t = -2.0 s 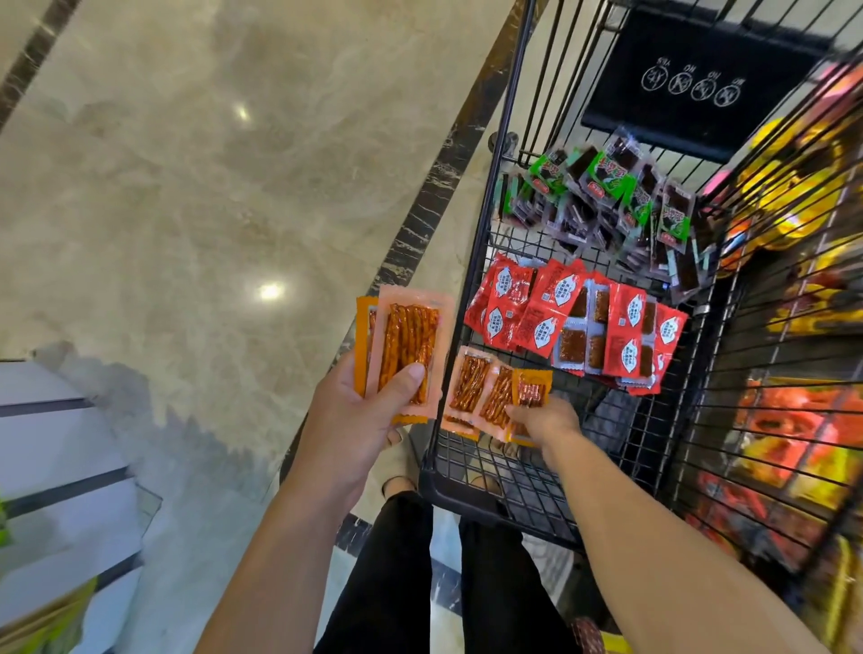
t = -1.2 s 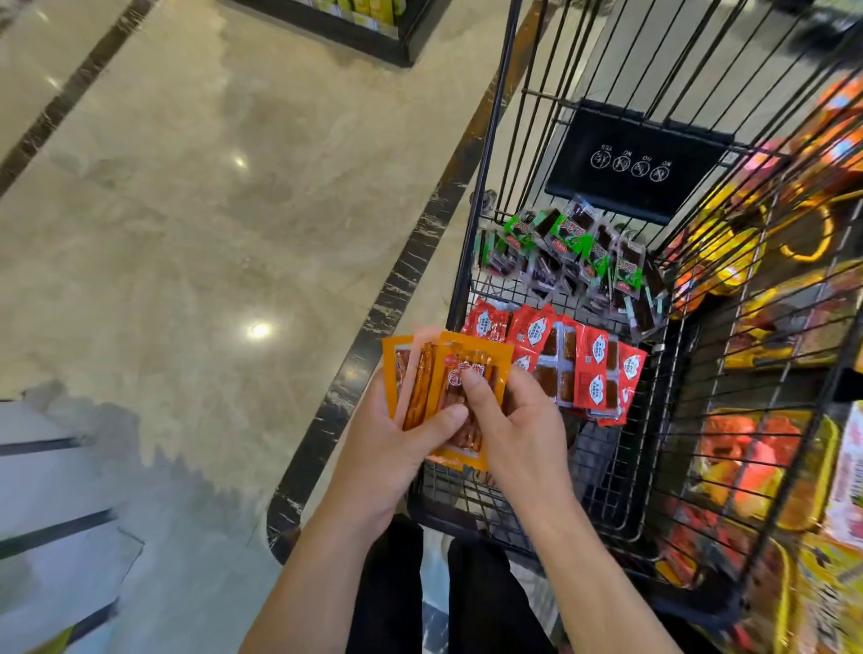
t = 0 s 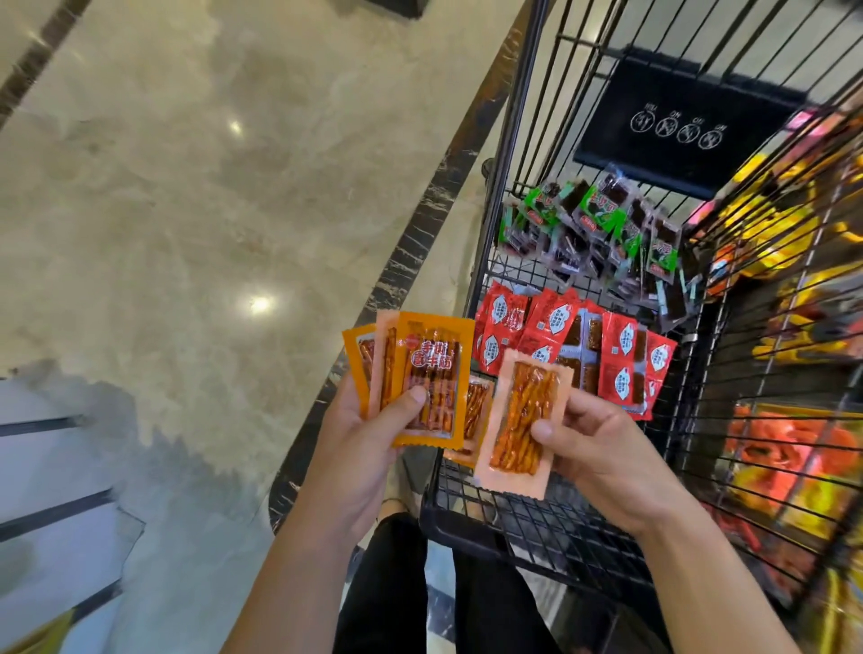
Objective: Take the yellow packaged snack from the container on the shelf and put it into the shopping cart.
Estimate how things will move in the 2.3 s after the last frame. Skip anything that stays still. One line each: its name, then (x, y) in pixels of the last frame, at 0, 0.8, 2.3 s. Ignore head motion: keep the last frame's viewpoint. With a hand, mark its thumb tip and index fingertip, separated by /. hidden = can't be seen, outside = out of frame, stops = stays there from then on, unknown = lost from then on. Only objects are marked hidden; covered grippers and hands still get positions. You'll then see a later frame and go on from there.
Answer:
bunch of yellow-orange snack stick packets: (415, 375) (372, 394) (388, 381)
left hand: (423, 394)/(416, 353) (382, 409)/(363, 369) (401, 399)/(383, 358)
right hand: (531, 425)/(513, 406) (463, 409)/(488, 423) (444, 415)/(456, 420)

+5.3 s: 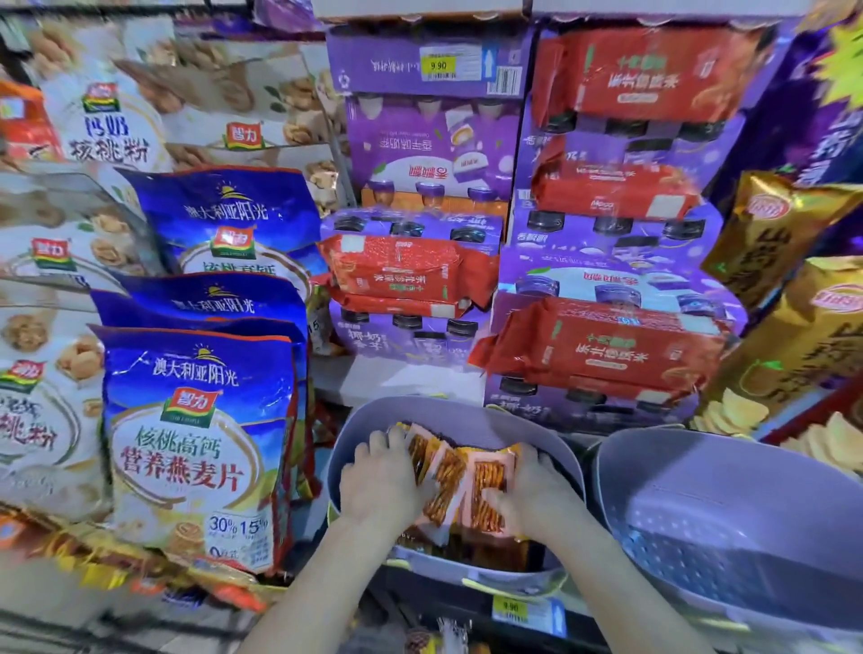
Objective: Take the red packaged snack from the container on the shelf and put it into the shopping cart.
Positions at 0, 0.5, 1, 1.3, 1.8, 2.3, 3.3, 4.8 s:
bunch of yellow-orange snack stick packets: (456, 483) (423, 495) stops
left hand: (435, 473)/(394, 424) (380, 529)/(345, 486) outside outside outside outside outside outside
right hand: (493, 476)/(511, 456) (450, 522)/(466, 472) outside outside outside outside outside outside

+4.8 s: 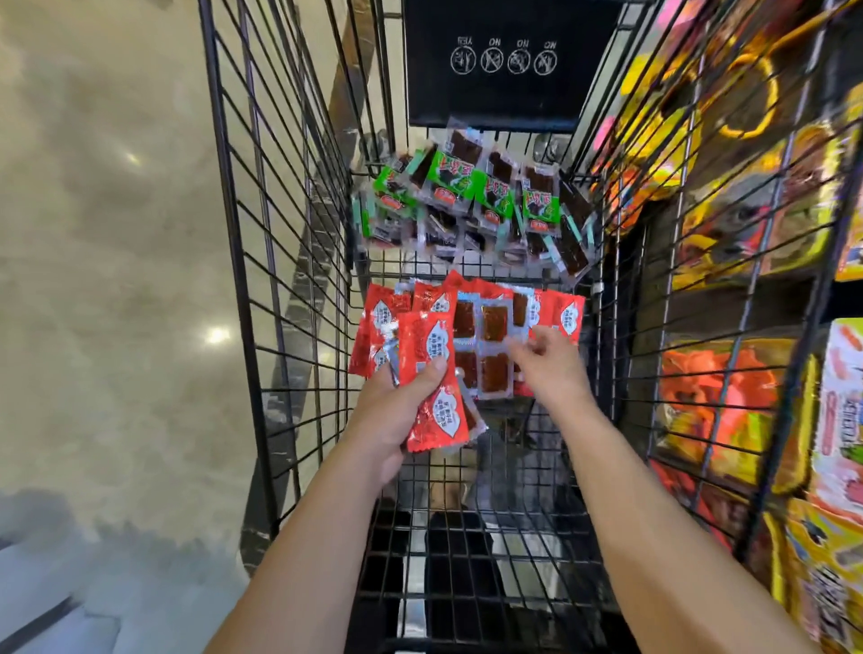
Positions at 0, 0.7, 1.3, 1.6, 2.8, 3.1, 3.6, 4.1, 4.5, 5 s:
bunch of red snack packets: (430, 378) (426, 379) (427, 387) (424, 387) (415, 385) outside hidden hidden hidden hidden
left hand: (449, 363)/(438, 354) (446, 360)/(435, 351) (445, 364)/(433, 351) (439, 363)/(428, 351) (434, 374)/(433, 332) unknown
right hand: (507, 339)/(526, 338) (526, 354)/(535, 340) (508, 337)/(519, 332) (497, 324)/(522, 323) (652, 409)/(661, 398) unknown

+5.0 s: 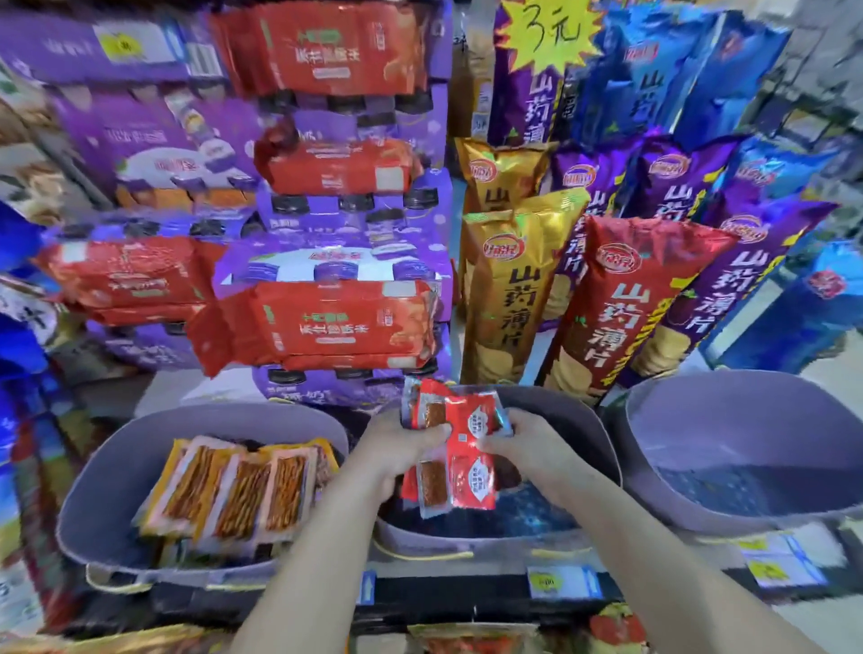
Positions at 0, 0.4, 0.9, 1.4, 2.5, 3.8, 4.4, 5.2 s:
bunch of red snack packets: (452, 445) (457, 479) (455, 493) (468, 499) hidden hidden hidden hidden
left hand: (445, 432)/(441, 420) (452, 478)/(429, 471) (444, 477)/(398, 450) (432, 443)/(411, 414) outside outside outside outside
right hand: (473, 441)/(474, 426) (474, 478)/(472, 465) (465, 491)/(463, 466) (481, 460)/(481, 421) outside outside outside outside

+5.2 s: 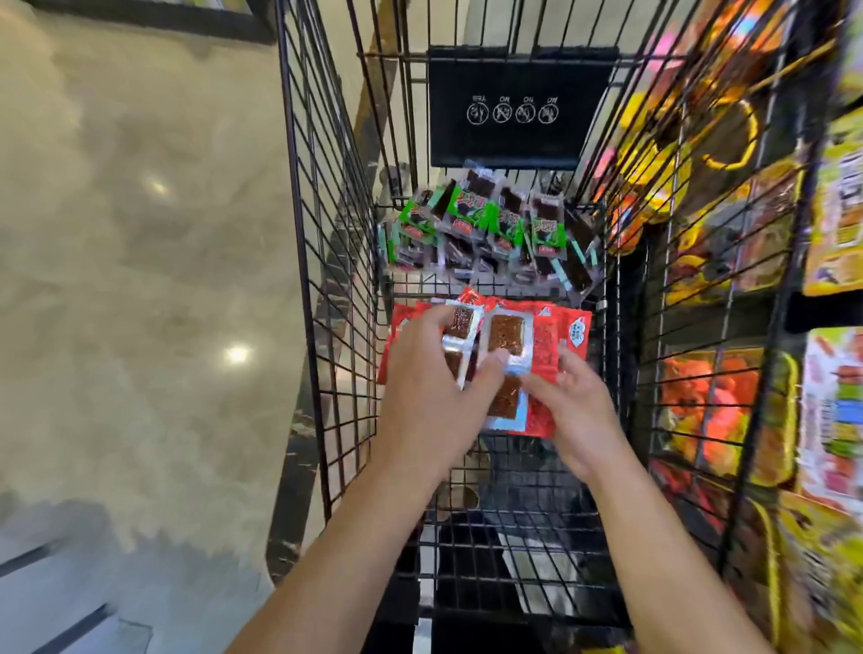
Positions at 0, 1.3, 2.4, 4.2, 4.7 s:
bunch of red snack packets: (512, 369) (451, 361) (479, 367) (510, 498) hidden
left hand: (501, 345)/(458, 301) (468, 348)/(466, 352) (490, 361)/(482, 357) (556, 500)/(539, 399) unknown
right hand: (517, 375)/(522, 347) (533, 360)/(552, 355) (475, 394)/(484, 376) (856, 640)/outside unknown

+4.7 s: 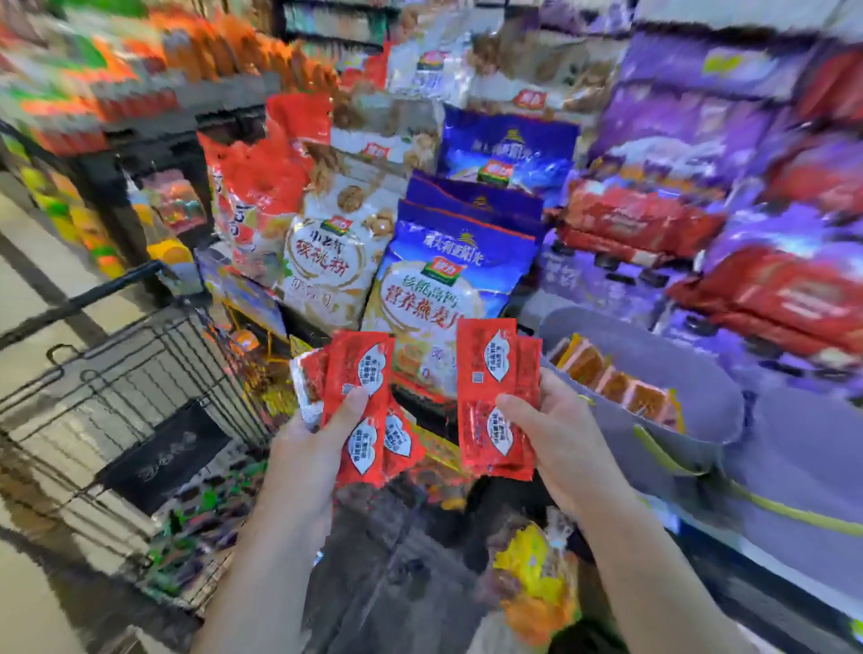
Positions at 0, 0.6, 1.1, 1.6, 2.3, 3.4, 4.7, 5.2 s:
bunch of red snack packets: (367, 407) outside outside (858, 466) (845, 500) outside hidden hidden
right hand: (495, 402)/(493, 376) outside outside outside (844, 515)/(846, 503) (561, 533)/(552, 471) (234, 558)/(247, 521) (228, 600)/(264, 532)

